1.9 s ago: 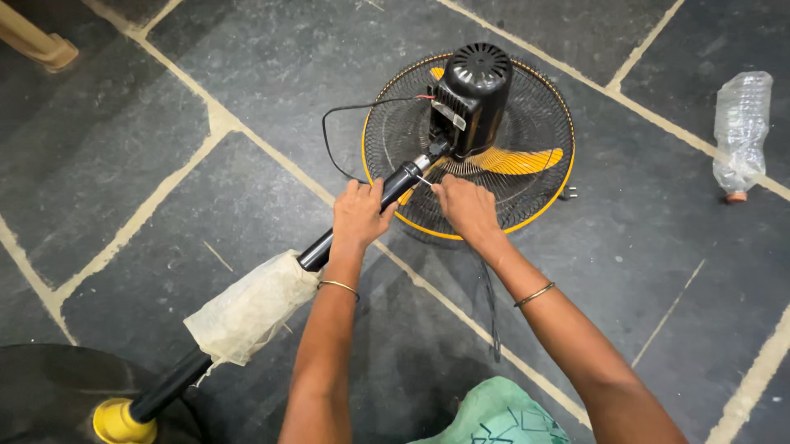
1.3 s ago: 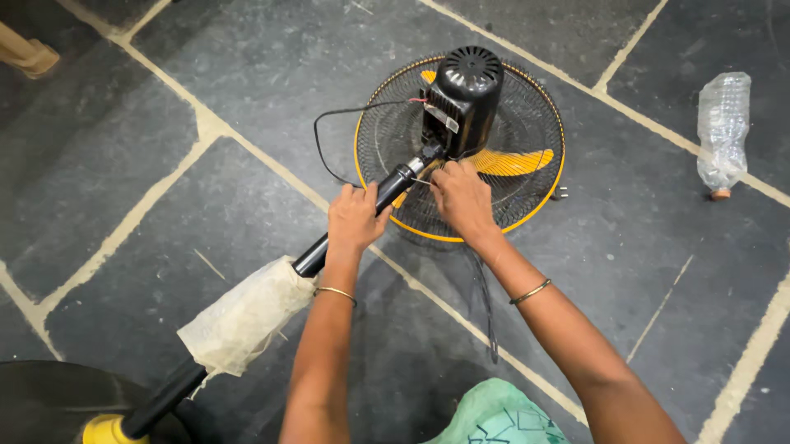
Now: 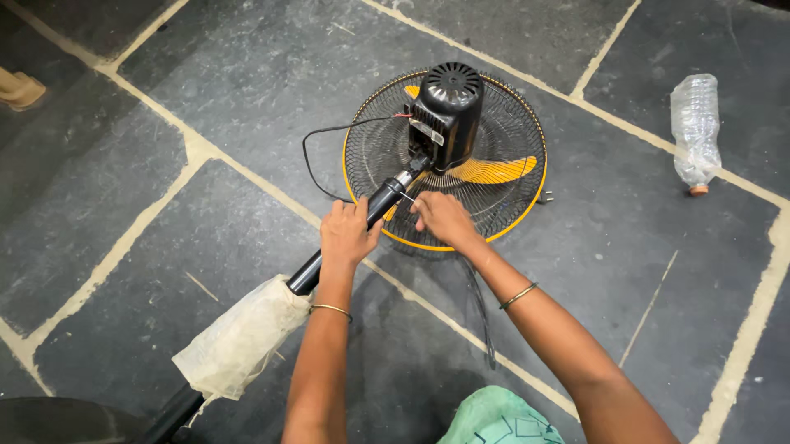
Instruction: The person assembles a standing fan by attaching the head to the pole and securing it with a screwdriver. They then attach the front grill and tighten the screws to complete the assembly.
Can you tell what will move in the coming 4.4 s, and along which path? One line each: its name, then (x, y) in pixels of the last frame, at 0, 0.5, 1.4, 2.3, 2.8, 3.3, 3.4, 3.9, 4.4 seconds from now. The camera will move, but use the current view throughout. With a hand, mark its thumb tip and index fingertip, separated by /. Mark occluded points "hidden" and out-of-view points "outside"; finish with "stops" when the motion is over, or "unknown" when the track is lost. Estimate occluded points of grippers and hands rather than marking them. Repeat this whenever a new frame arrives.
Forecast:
yellow-handled screwdriver: (417, 202) (419, 196) (424, 180) (412, 170) stops
right hand: (417, 201)/(415, 209) (421, 199)/(421, 198) (413, 185)/(424, 177) (406, 174)/(416, 162) (410, 177)/(410, 160) (414, 180)/(410, 156) (409, 178)/(417, 155) (408, 176)/(421, 165) (413, 180)/(411, 158)

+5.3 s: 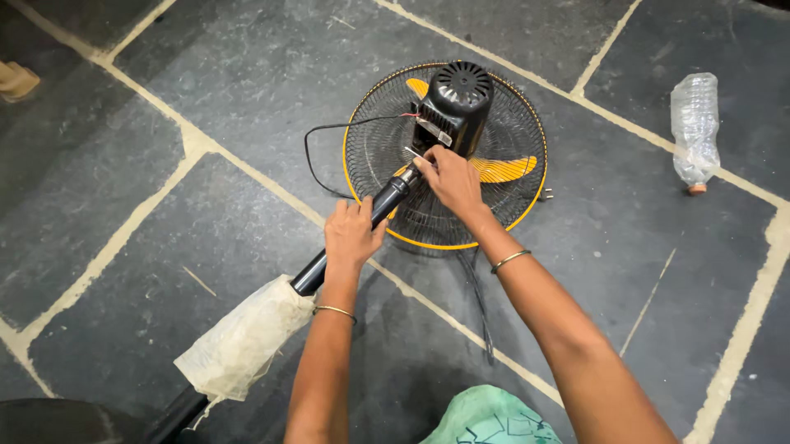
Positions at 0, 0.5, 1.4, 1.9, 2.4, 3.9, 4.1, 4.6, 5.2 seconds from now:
yellow-handled screwdriver: (427, 162) (422, 169) (416, 181) (420, 171) (422, 169) (420, 167) (419, 168) (420, 172) (423, 173)
right hand: (415, 164)/(427, 163) (413, 173)/(421, 158) (411, 180)/(419, 156) (416, 177)/(416, 155) (411, 172)/(418, 157) (409, 169)/(423, 156) (409, 170)/(422, 156) (411, 174)/(420, 153) (416, 176)/(418, 152)

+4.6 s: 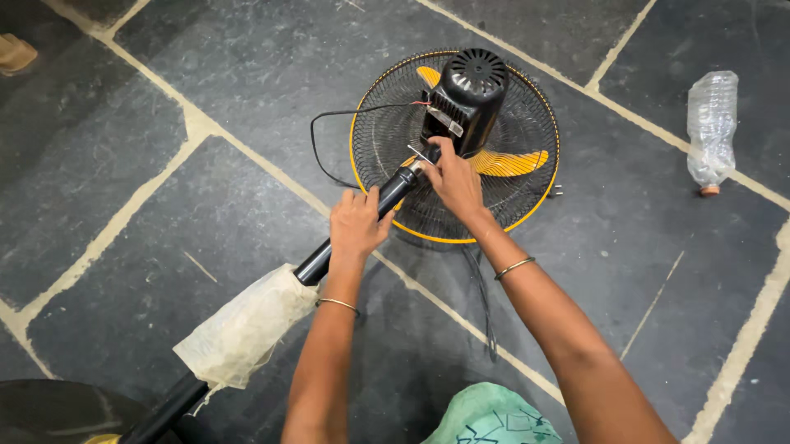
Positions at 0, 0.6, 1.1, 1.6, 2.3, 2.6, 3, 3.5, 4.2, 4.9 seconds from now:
yellow-handled screwdriver: (431, 163) (434, 164) (431, 158) (431, 157) (433, 159) (433, 159) (432, 161) (431, 166) (433, 188) (446, 208)
right hand: (422, 164)/(432, 143) (426, 167)/(430, 141) (423, 163)/(429, 148) (420, 161)/(432, 148) (423, 165)/(432, 149) (421, 163)/(436, 148) (420, 163)/(436, 149) (422, 169)/(434, 152) (428, 193)/(438, 167) (437, 218)/(443, 212)

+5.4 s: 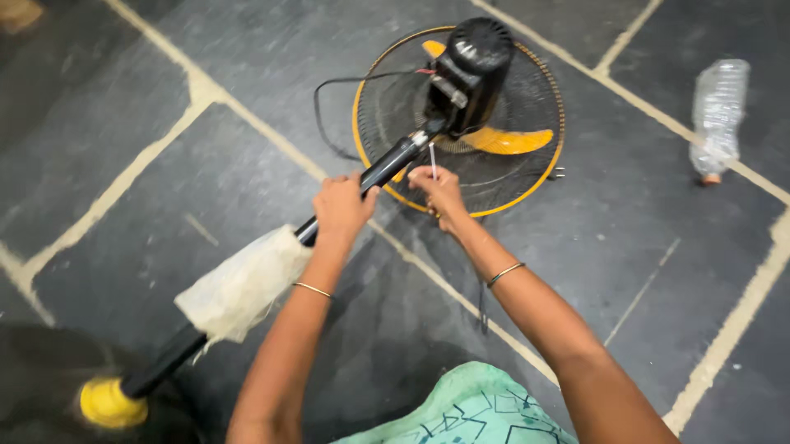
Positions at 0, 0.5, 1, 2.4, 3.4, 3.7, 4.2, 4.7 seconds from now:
yellow-handled screwdriver: (434, 176) (410, 182) (387, 191) hidden (378, 254) (390, 252) stops
left hand: (376, 191)/(357, 175) (366, 225)/(342, 182) (348, 210)/(340, 188) (346, 231)/(338, 203) (341, 230)/(330, 206) (341, 231)/(331, 209) (339, 230)/(329, 204) (337, 222)/(329, 195)
right hand: (413, 176)/(414, 178) (402, 161)/(399, 170) (395, 149)/(381, 154) (398, 140)/(391, 155) (376, 250)/(379, 248) (368, 223)/(371, 222) (396, 149)/(373, 141) (393, 141)/(392, 154)

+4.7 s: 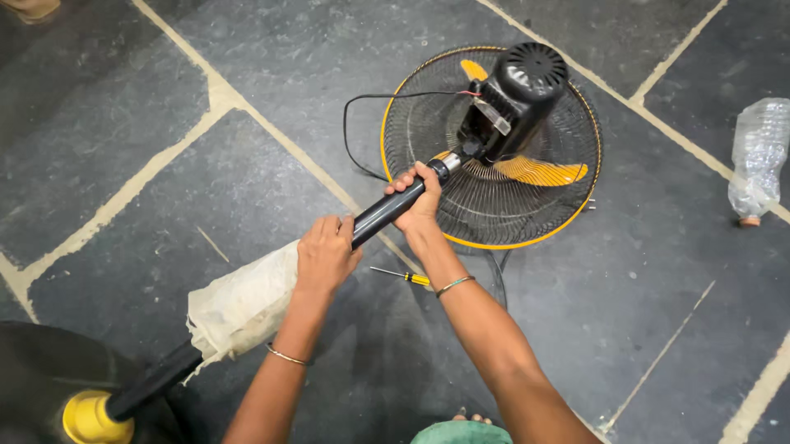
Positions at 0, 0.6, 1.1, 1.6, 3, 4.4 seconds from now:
black and yellow standing fan: (453, 162) (463, 178) (465, 188) (460, 177) (466, 174) (479, 182)
left hand: (356, 244)/(349, 216) (356, 245)/(352, 227) (360, 245)/(355, 220) (362, 234)/(351, 210) (417, 196)/(430, 173) (403, 208)/(414, 179)
right hand: (419, 163)/(416, 175) (424, 173)/(424, 186) (423, 194)/(418, 205) (477, 261)/(484, 243) (545, 258)/(552, 236) (629, 240)/(625, 150)

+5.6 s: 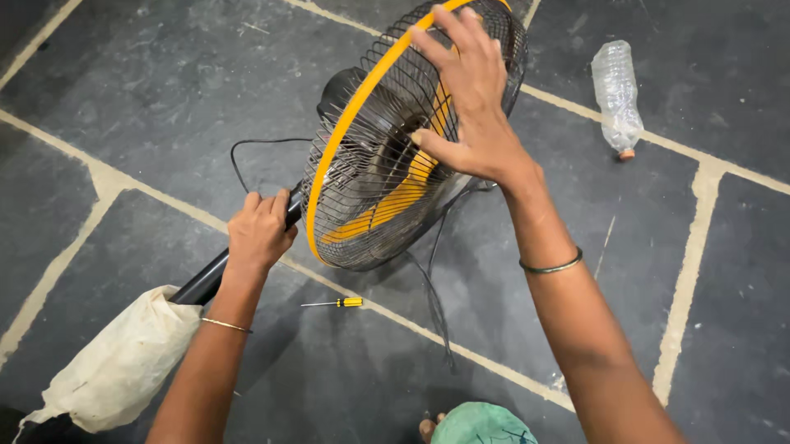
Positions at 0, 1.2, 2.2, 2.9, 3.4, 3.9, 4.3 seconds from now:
black and yellow standing fan: (336, 183) (338, 203) (335, 199) (340, 186) stops
yellow-handled screwdriver: (338, 302) (338, 302) (339, 292) (403, 266) (425, 253) (488, 206) (498, 194)
left hand: (288, 225)/(288, 192) (304, 235)/(304, 225) (339, 308)/(340, 286) (405, 282)/(397, 272) (395, 252)/(380, 241) (375, 228)/(303, 196) (370, 231)/(297, 192)
right hand: (411, 138)/(422, 44) (441, 157)/(485, 114) (415, 200)/(447, 154) (405, 242)/(406, 236) (432, 226)/(423, 234) (458, 202)/(478, 188) (467, 190)/(494, 178)

